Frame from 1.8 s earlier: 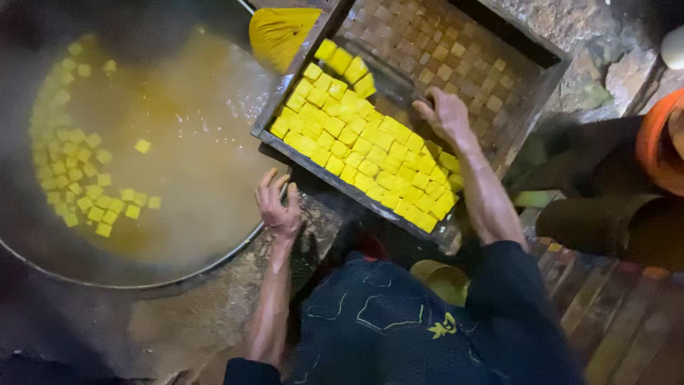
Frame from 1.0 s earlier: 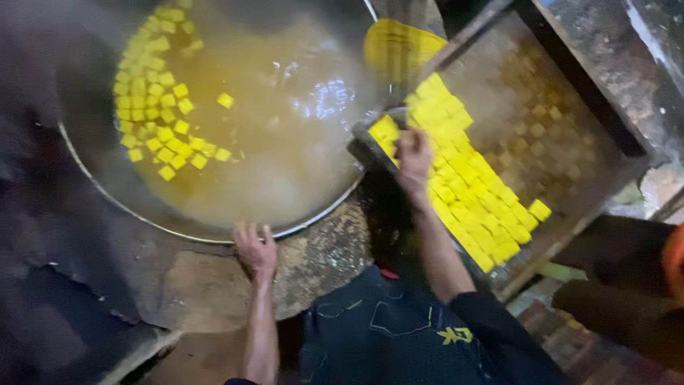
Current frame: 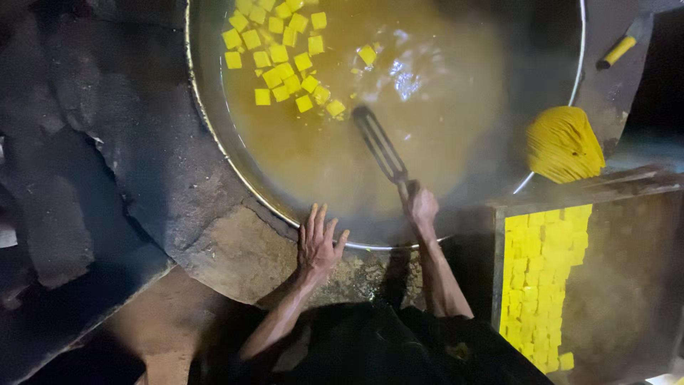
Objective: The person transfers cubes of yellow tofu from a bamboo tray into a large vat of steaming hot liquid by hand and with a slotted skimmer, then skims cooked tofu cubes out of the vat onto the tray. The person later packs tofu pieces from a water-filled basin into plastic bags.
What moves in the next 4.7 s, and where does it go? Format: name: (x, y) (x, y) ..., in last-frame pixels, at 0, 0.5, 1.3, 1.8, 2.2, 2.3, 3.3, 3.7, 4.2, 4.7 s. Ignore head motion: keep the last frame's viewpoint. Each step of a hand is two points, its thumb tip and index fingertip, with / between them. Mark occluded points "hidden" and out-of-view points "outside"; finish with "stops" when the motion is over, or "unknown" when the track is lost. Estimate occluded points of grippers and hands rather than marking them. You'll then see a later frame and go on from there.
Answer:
black slotted skimmer: (383, 150) (316, 87) (558, 299) (552, 317) (579, 343) (573, 347) (359, 153) (376, 60) (341, 48) (408, 51)
bunch of yellow tofu cubes: hidden (310, 59) (576, 278) (547, 294) hidden hidden hidden hidden hidden hidden
bunch of yellow tofu cubes: hidden hidden hidden hidden hidden hidden hidden hidden (337, 23) (403, 30)
left hand: (346, 234)/(333, 220) (340, 232)/(334, 221) (366, 238)/(363, 227) (466, 307)/(474, 301) (547, 316)/(561, 302) (544, 310)/(553, 296) (320, 222)/(312, 209) (322, 231)/(314, 217) (322, 231)/(317, 221) (317, 235)/(314, 226)
right hand: (396, 174)/(408, 179) (325, 109)/(325, 120) (555, 348)/(555, 345) (534, 352)/(545, 353) outside outside (376, 182)/(377, 194) (384, 66)/(396, 74) (353, 88)/(351, 97) (408, 70)/(410, 85)

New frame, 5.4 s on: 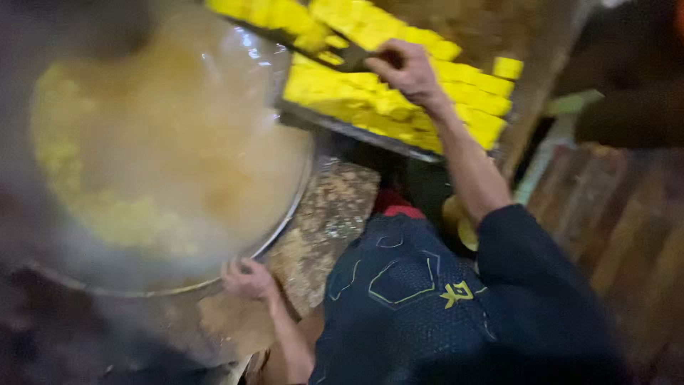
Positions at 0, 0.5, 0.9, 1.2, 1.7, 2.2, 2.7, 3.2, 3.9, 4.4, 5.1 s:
black slotted skimmer: (308, 45) (528, 55) (497, 58) (544, 18) (563, 31) (507, 53) (209, 173) (147, 164) (124, 118) (52, 131) outside
bunch of yellow tofu cubes: (276, 17) (519, 40) (488, 43) (477, 52) hidden hidden hidden hidden hidden hidden hidden
bunch of yellow tofu cubes: hidden hidden hidden hidden hidden hidden hidden hidden (125, 115) (27, 129) outside
left hand: (243, 261)/(236, 259) (391, 107)/(383, 90) (429, 52)/(420, 28) (428, 43)/(430, 22) (467, 66)/(487, 27) (338, 123)/(334, 112) (231, 246)/(217, 241) (252, 238)/(236, 239) (268, 247)/(256, 240) (261, 244)/(248, 245) (270, 215)/(259, 212)
right hand: (371, 65)/(374, 63) (578, 88)/(582, 84) (566, 65)/(582, 56) (592, 54)/(615, 45) (606, 73)/(630, 68) (559, 85)/(577, 79) (262, 171)/(275, 166) (155, 159)/(170, 146) (143, 115)/(170, 113) (88, 127)/(110, 125) (430, 22)/(439, 19)

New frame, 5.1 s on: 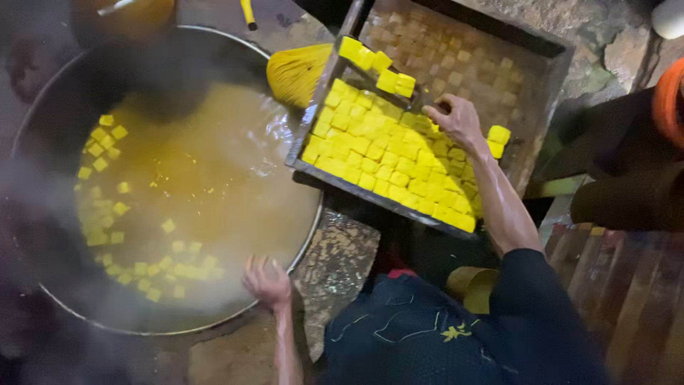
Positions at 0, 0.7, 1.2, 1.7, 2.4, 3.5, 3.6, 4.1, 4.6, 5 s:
black slotted skimmer: (385, 88) (391, 90) (449, 71) (483, 74) (240, 228) (159, 176) (192, 148) (463, 105) (455, 121) (489, 115)
bunch of yellow tofu cubes: (377, 66) (372, 91) hidden hidden hidden hidden hidden hidden hidden hidden
bunch of yellow tofu cubes: hidden hidden hidden hidden hidden (140, 167) (174, 137) (451, 90) (428, 116) hidden
left hand: (274, 260)/(265, 257) (339, 197)/(332, 192) (400, 104)/(402, 99) (405, 70)/(395, 58) (230, 287)/(211, 291) (249, 289)/(240, 289) (250, 295)/(242, 294) (266, 233)/(260, 228) (382, 137)/(381, 126) (442, 115)/(435, 92)
right hand: (426, 108)/(433, 107) (420, 118)/(429, 111) (474, 127)/(482, 122) (508, 133)/(513, 133) (270, 225)/(282, 213) (217, 195)/(226, 193) (259, 171)/(267, 170) (496, 135)/(508, 130) (492, 153)/(503, 146) (522, 159)/(533, 156)

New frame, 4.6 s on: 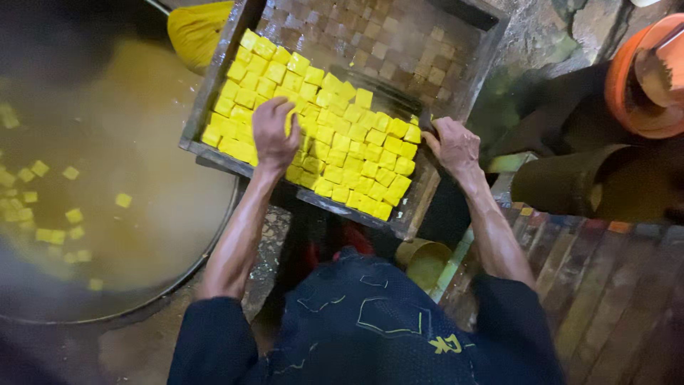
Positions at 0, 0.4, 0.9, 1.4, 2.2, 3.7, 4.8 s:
black slotted skimmer: (385, 96) (420, 91) (302, 56) (100, 197) (62, 216) (251, 89) (468, 93)
bunch of yellow tofu cubes: hidden hidden hidden hidden (39, 218) (229, 76) (395, 106)
left hand: (295, 116)/(291, 103) (372, 88)/(363, 60) (227, 162)/(214, 149) (153, 270)/(129, 272) (165, 274)/(150, 272) (144, 293)/(122, 295) (392, 101)/(393, 83)
right hand: (424, 135)/(435, 127) (451, 144)/(464, 140) (349, 122)/(354, 121) (119, 197)/(143, 193) (73, 218)/(91, 212) (306, 124)/(317, 120) (512, 132)/(529, 128)

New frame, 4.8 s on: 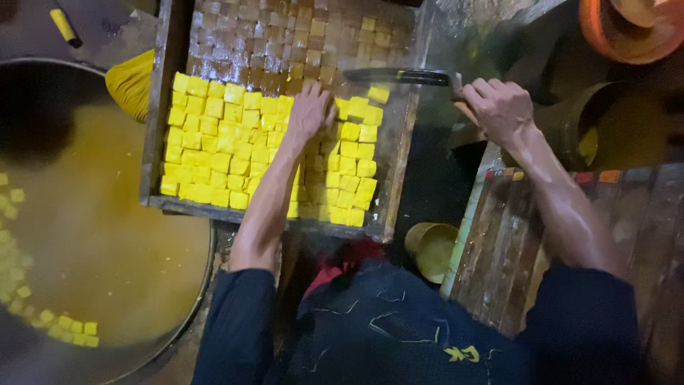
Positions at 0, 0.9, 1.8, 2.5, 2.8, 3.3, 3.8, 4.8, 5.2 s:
black slotted skimmer: (404, 77) (213, 132) (68, 310) (67, 171) (256, 74) (262, 37) (284, 43) (67, 239) (51, 205)
bunch of yellow tofu cubes: hidden hidden (33, 315) (39, 178) (226, 75) (206, 48) (206, 48) hidden hidden
left hand: (335, 102)/(332, 84) (136, 314)/(119, 314) (183, 312)/(162, 321) (171, 328)/(157, 331) (145, 302)/(132, 304) (189, 138)/(171, 128) (244, 54)/(227, 27) (164, 304)/(141, 306) (181, 307)/(157, 310)
right hand: (459, 105)/(474, 97) (271, 174)/(263, 161) (74, 318)/(88, 309) (145, 181)/(159, 177) (300, 94)/(320, 93) (305, 65)/(316, 53) (327, 77)/(339, 69) (99, 236)/(128, 238) (62, 207)/(80, 197)

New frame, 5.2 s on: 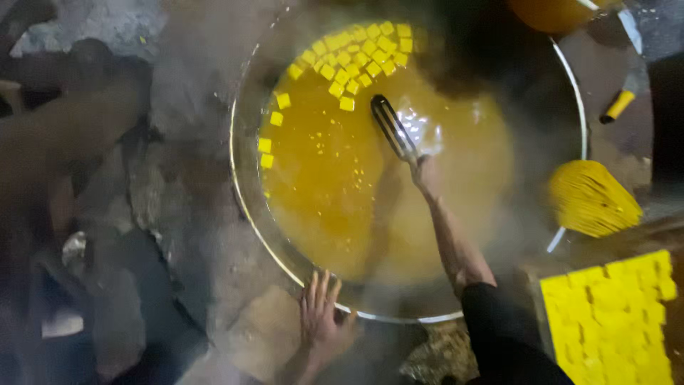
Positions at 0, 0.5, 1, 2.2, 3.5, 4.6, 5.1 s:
black slotted skimmer: (395, 130) (354, 68) (436, 108) (569, 210) outside (405, 163) (379, 75)
bunch of yellow tofu cubes: hidden (349, 49) (439, 109) (582, 187) (627, 315) hidden hidden
left hand: (353, 309)/(335, 279) (346, 313)/(325, 285) (342, 314)/(320, 287) (331, 325)/(320, 309) (642, 341)/(656, 316) (363, 301)/(345, 275) (361, 308)/(344, 283)
right hand: (402, 146)/(407, 149) (369, 107)/(367, 119) (440, 118)/(444, 128) (563, 278)/(548, 277) outside (403, 173)/(413, 177) (386, 87)/(391, 90)

